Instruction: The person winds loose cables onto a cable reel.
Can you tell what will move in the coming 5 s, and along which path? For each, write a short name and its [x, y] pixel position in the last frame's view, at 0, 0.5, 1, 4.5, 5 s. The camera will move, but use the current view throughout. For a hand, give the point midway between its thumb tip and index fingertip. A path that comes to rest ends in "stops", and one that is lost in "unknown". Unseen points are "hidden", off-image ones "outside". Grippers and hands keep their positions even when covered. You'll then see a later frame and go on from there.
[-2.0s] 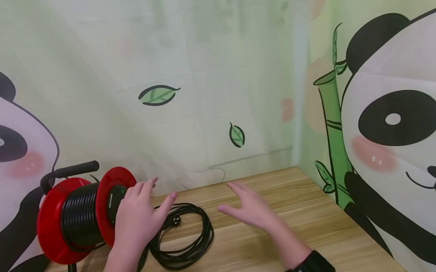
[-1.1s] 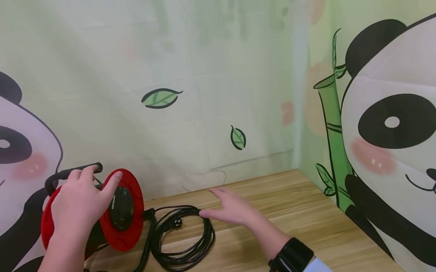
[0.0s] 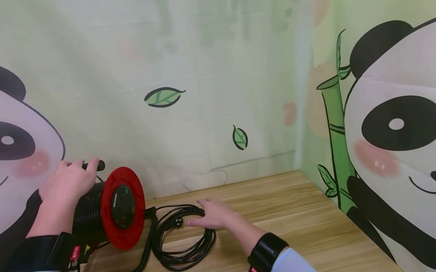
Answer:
coiled black cable: [184, 237] [184, 237] [184, 237] hidden [195, 246]

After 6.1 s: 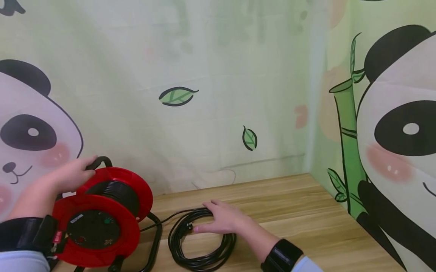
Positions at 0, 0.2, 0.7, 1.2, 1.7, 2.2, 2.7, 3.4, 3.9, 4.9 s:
coiled black cable: [202, 240] [202, 239] [201, 240] [199, 238] [201, 239] [212, 229] [234, 222] [260, 217] [272, 214] [280, 214]
right hand: [198, 209] [199, 208] [195, 208] [188, 241] [195, 254] [213, 244] [238, 236] [263, 229] [274, 227] [282, 227]

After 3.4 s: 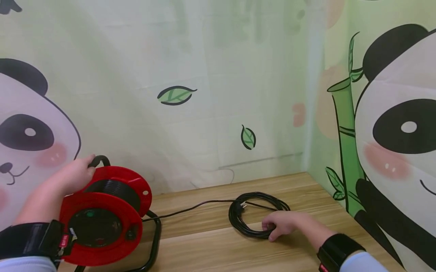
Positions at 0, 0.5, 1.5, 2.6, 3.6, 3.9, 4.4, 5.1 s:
coiled black cable: [259, 215] [271, 213] [279, 213] stops
left hand: [103, 161] [101, 162] [101, 161] [94, 180] [105, 202] stops
right hand: [262, 228] [273, 226] [282, 226] [235, 194] [191, 218] [191, 217] [194, 223] [197, 207]

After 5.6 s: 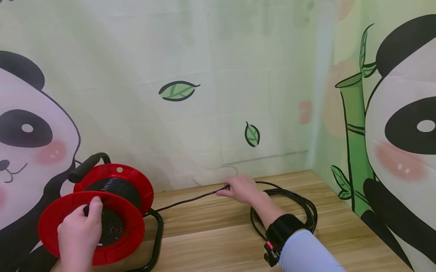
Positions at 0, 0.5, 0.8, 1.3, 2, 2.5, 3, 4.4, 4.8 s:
left hand: [103, 204] [103, 204] [108, 204] [131, 216] [145, 238] [141, 243] stops
right hand: [221, 189] [230, 188] [229, 191] [215, 196] [193, 201] [184, 205] [184, 206] [235, 190] [237, 190]

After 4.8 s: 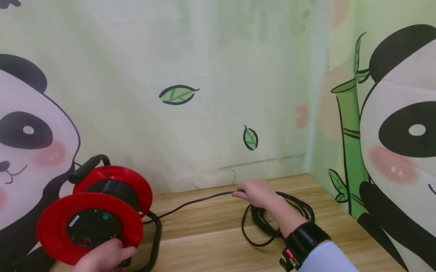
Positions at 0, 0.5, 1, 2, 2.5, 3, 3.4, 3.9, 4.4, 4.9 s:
left hand: [139, 245] [135, 249] [130, 251] [101, 250] unknown
right hand: [235, 192] [233, 194] [225, 196] [202, 200] [186, 204] [173, 208] [165, 214] [163, 217] [168, 220] [178, 214]

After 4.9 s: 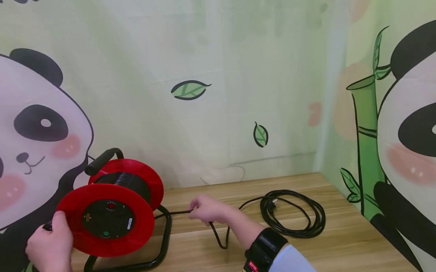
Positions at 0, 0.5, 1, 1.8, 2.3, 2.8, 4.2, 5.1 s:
left hand: [70, 215] [71, 216] [70, 216] [71, 216] [70, 218] [71, 217] [75, 201] [105, 191]
right hand: [188, 209] [205, 214] [219, 211] [229, 189] [234, 180] [243, 182] [227, 191] [206, 195]

